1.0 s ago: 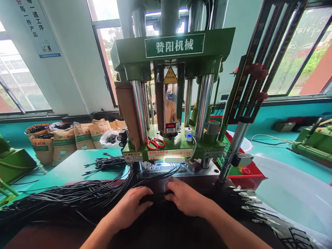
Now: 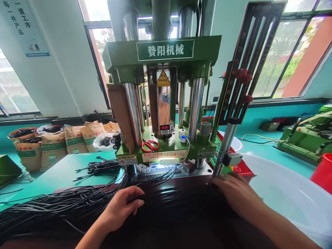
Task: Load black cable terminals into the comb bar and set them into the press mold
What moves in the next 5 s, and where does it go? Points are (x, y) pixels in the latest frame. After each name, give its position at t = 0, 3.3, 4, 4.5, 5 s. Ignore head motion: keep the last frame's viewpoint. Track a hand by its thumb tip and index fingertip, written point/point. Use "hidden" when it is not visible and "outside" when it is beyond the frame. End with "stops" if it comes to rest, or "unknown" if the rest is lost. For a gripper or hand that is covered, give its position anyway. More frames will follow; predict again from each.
dark metal comb bar: hidden (208, 194) (190, 200) (188, 200) (193, 203)
bunch of black cables with metal terminals: (150, 196) hidden (183, 223) (184, 224) (180, 220)
right hand: (227, 181)/(215, 182) (224, 213)/(211, 196) (199, 204)/(188, 201) (198, 206)/(187, 202) (203, 206)/(192, 204)

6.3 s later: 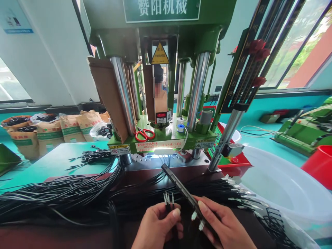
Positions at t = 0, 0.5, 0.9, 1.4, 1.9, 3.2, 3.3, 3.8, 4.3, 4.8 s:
dark metal comb bar: (187, 194) (185, 197) (184, 198) (184, 200) (187, 200) (191, 202) (191, 202) (188, 204) stops
bunch of black cables with metal terminals: (169, 209) (170, 212) (169, 212) (170, 212) (167, 211) (167, 213) (171, 214) (176, 218) (177, 221) (177, 222)
left hand: (183, 211)/(182, 212) (186, 207)/(181, 218) (186, 207)/(181, 219) (186, 207)/(181, 217) (181, 203)/(178, 212) (170, 199)/(170, 200) (172, 200)/(171, 204) (174, 201)/(174, 215) (175, 202)/(175, 215) (169, 199)/(171, 206)
right hand: (197, 204)/(184, 200) (198, 203)/(185, 201) (196, 206)/(184, 203) (195, 207)/(183, 205) (200, 208)/(186, 204) (203, 208)/(189, 207) (203, 209)/(189, 208) (201, 212)/(188, 209) stops

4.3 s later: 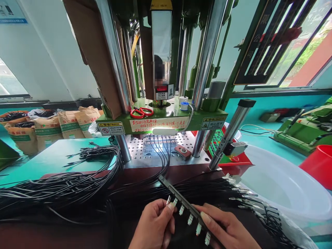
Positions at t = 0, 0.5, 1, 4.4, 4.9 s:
bunch of black cables with molded ends: (163, 167) (163, 167) (163, 167) (163, 164) (132, 161)
left hand: (175, 202)/(174, 214) (169, 199)/(170, 205) (168, 204)/(166, 217) (167, 162)/(172, 162) unknown

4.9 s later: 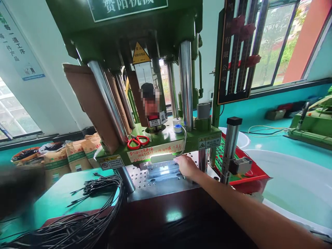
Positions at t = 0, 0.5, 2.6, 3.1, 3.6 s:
dark metal comb bar: (161, 165) (160, 191) (158, 197) stops
bunch of black cables with metal terminals: hidden hidden hidden (164, 182) (157, 181)
bunch of black cables with molded ends: (135, 196) (111, 194) hidden hidden hidden
right hand: (174, 159)/(174, 162) (175, 181)/(176, 188) unknown

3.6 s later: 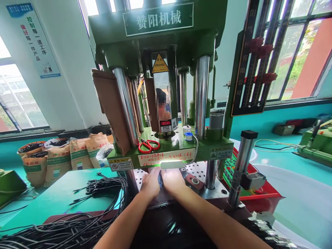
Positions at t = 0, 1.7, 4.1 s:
bunch of black cables with metal terminals: (163, 187) (170, 192) (177, 197)
left hand: (156, 181)/(162, 169) (162, 177)/(168, 169) (164, 183)/(174, 170)
right hand: (164, 174)/(163, 174) (167, 171)/(168, 171) (176, 172)/(176, 172)

